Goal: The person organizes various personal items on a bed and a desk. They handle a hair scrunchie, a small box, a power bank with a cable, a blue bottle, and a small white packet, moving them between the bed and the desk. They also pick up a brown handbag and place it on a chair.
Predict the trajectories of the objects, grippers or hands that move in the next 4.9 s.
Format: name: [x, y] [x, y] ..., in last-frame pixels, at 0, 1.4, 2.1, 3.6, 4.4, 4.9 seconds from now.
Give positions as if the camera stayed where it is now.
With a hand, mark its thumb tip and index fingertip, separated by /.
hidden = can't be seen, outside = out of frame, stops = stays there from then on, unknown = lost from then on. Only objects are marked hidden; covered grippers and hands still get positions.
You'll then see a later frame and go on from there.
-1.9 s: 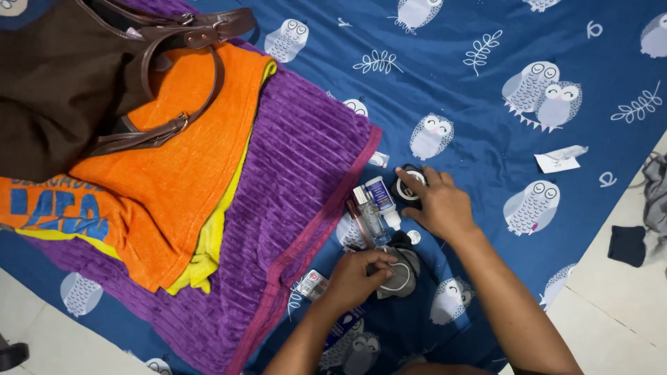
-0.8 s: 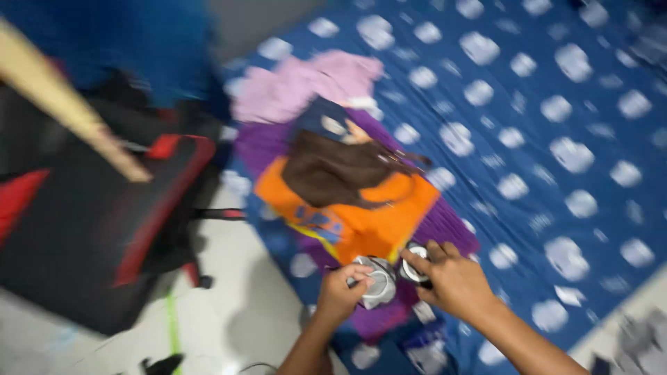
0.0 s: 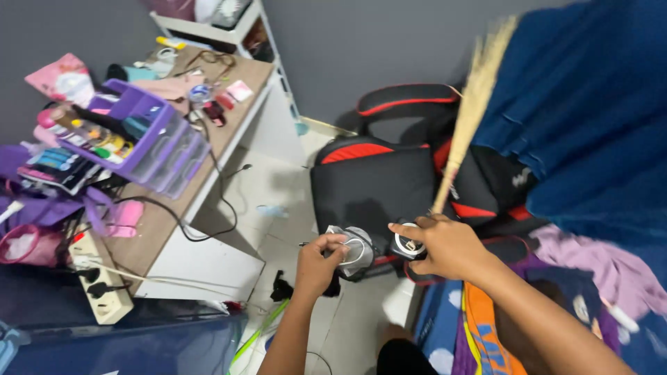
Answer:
black phone with white ring holder: [409, 241] [245, 77] [245, 77] [246, 69] stops
gray face mask with white loops: [354, 251] [263, 117] [262, 118] hidden [223, 72] [202, 69]
left hand: [346, 252]/[346, 240] [257, 119]/[257, 115] [256, 120]/[256, 116] [225, 84]/[225, 85] [208, 82]/[205, 81] [207, 82]/[195, 78]
right hand: [414, 267]/[394, 231] [251, 87]/[238, 72] [251, 78]/[242, 77] [148, 57]/[146, 56] [139, 55]/[134, 58] [200, 67]/[194, 62]

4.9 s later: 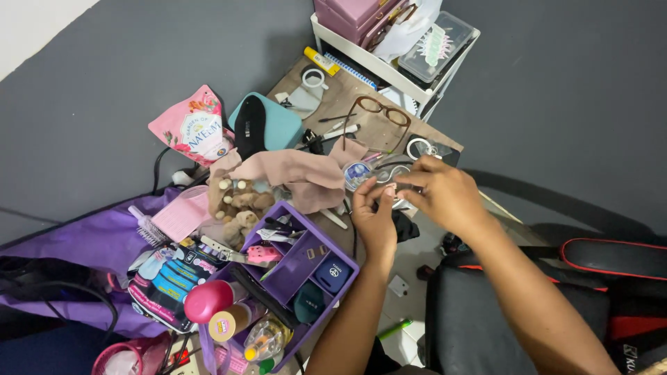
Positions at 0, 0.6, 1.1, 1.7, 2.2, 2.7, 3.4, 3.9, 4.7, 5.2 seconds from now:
gray face mask with white loops: [393, 175] [373, 201] [358, 180] [342, 137] [344, 141] [342, 139] [342, 139] hidden hidden hidden
black hair scrunchie: [404, 226] [371, 243] [359, 223] [366, 194] [360, 197] [360, 197] [360, 197] hidden hidden hidden
small pink puff: hidden [406, 276] hidden hidden [377, 173] [405, 213] [401, 224] hidden hidden hidden
left hand: [390, 192]/[375, 179] [365, 205]/[348, 186] [342, 221]/[332, 198] [290, 255]/[302, 233] [298, 265]/[289, 232] [429, 271]/[425, 261] [441, 300]/[440, 281] outside outside outside
right hand: [404, 193]/[397, 182] [369, 247]/[359, 171] [361, 213]/[353, 176] [351, 172]/[347, 131] [366, 137]/[366, 136] [401, 209]/[404, 197] [461, 234]/[463, 227] outside outside outside

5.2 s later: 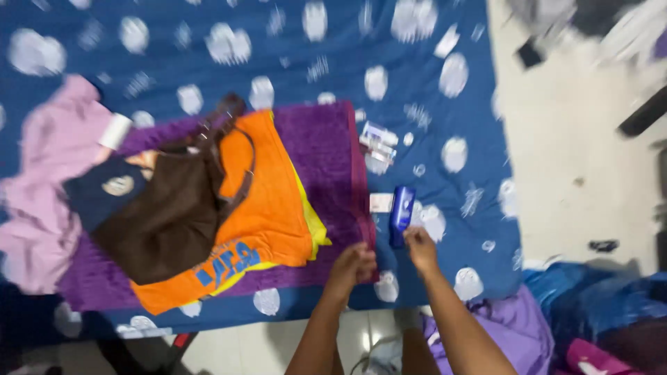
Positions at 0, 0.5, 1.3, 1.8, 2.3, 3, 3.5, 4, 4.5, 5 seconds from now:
blue Nivea lotion bottle: [401, 215] [375, 243] [356, 262] [355, 234] [363, 208] [357, 209] [359, 199] [378, 157] [384, 183] [394, 243]
small white packet with pink print: [381, 202] [381, 202] [369, 212] [361, 219] [364, 190] [342, 185] [334, 186] [351, 147] [363, 164] [356, 228]
clear perfume bottle and lip gloss: [377, 151] [377, 151] [377, 151] [377, 151] [370, 154] [351, 179] [351, 172] [357, 130] [359, 159] [362, 210]
small white bottle with blue label: [380, 134] [380, 134] [380, 134] [380, 134] [380, 134] [380, 134] [380, 134] [380, 149] [379, 170] [378, 201]
left hand: [363, 254]/[367, 248] [378, 237]/[363, 227] [364, 253]/[360, 245] [363, 225]/[359, 222] [371, 199]/[367, 198] [365, 201]/[361, 195] [366, 196]/[340, 174] [379, 147]/[340, 150] [389, 179]/[350, 162] [416, 254]/[337, 229]
right hand: [405, 232]/[408, 232] [383, 245]/[391, 222] [367, 244]/[361, 235] [405, 208]/[404, 199] [384, 173]/[383, 157] [365, 190]/[361, 183] [363, 174]/[361, 180] [363, 146]/[367, 142] [378, 167]/[381, 161] [396, 251]/[389, 197]

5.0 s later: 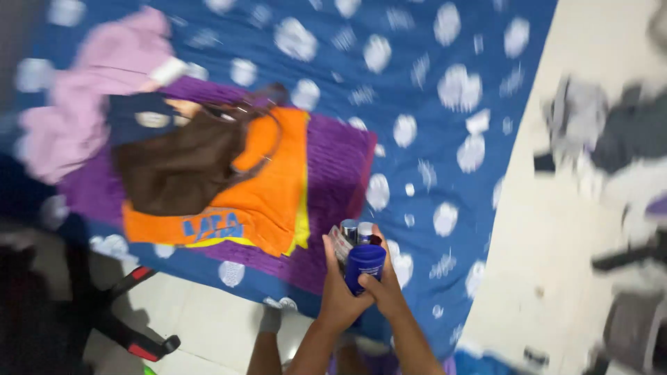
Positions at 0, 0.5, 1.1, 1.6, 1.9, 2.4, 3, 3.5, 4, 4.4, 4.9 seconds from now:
blue Nivea lotion bottle: [364, 269] [177, 355] outside outside outside outside outside outside hidden hidden hidden
small white packet with pink print: [339, 243] [17, 360] outside outside outside outside hidden hidden hidden hidden hidden
clear perfume bottle and lip gloss: [350, 230] [60, 328] hidden hidden hidden hidden hidden hidden hidden hidden hidden
small white bottle with blue label: [366, 229] [99, 326] hidden hidden hidden hidden hidden hidden hidden hidden hidden
left hand: [377, 286]/[323, 237] outside outside outside outside outside outside outside outside/[28, 369] [354, 262]/[346, 229] [388, 195]/[392, 171]
right hand: [363, 276]/[377, 230] outside/[146, 299] outside outside outside outside outside outside [197, 337]/[192, 297] [400, 275]/[401, 264] [416, 201]/[411, 197]

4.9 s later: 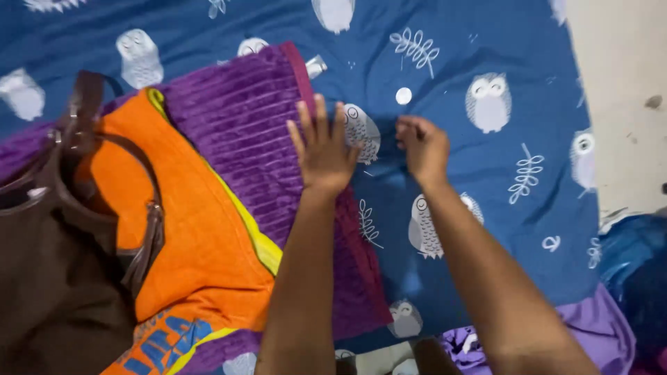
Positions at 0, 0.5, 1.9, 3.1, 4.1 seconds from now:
silver coin: [403, 96] [404, 96] [327, 125] [318, 127] outside
small flattened white tube: [315, 67] [315, 67] [315, 67] [356, 106] outside
left hand: [359, 146]/[339, 106] [354, 137]/[320, 109] [324, 132]/[323, 131] [317, 129]/[316, 127] outside
right hand: [408, 124]/[395, 123] [412, 55]/[412, 54] [340, 123]/[336, 116] [359, 111]/[359, 112] outside

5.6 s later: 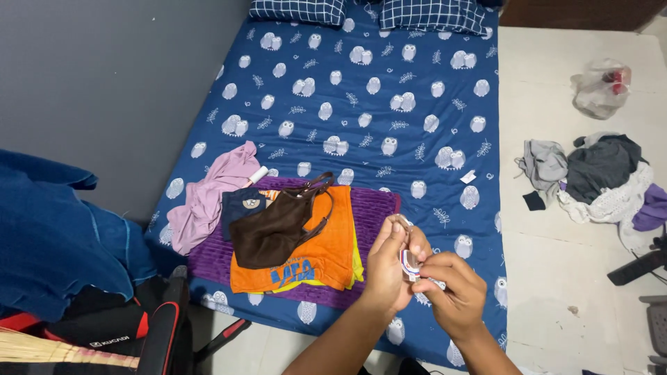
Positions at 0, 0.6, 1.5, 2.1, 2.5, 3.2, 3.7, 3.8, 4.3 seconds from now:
silver coin: [402, 221] [384, 215] [358, 215] hidden hidden hidden [368, 198] stops
small flattened white tube: [413, 270] [400, 257] [378, 246] [367, 237] [369, 235] [372, 236] [385, 229] [386, 232] [389, 235]
left hand: [400, 222]/[404, 232] [386, 217]/[387, 231] [363, 221]/[365, 230] [354, 213]/[358, 219] [350, 211]/[356, 214] [352, 213]/[361, 217] [359, 201]/[366, 202] stops
right hand: [414, 283]/[417, 273] [418, 270]/[418, 271] [387, 269]/[386, 255] [381, 257]/[375, 246] [375, 252]/[374, 244] [385, 241]/[377, 235] [402, 236]/[393, 226] [404, 237]/[395, 225] [404, 242]/[406, 220]

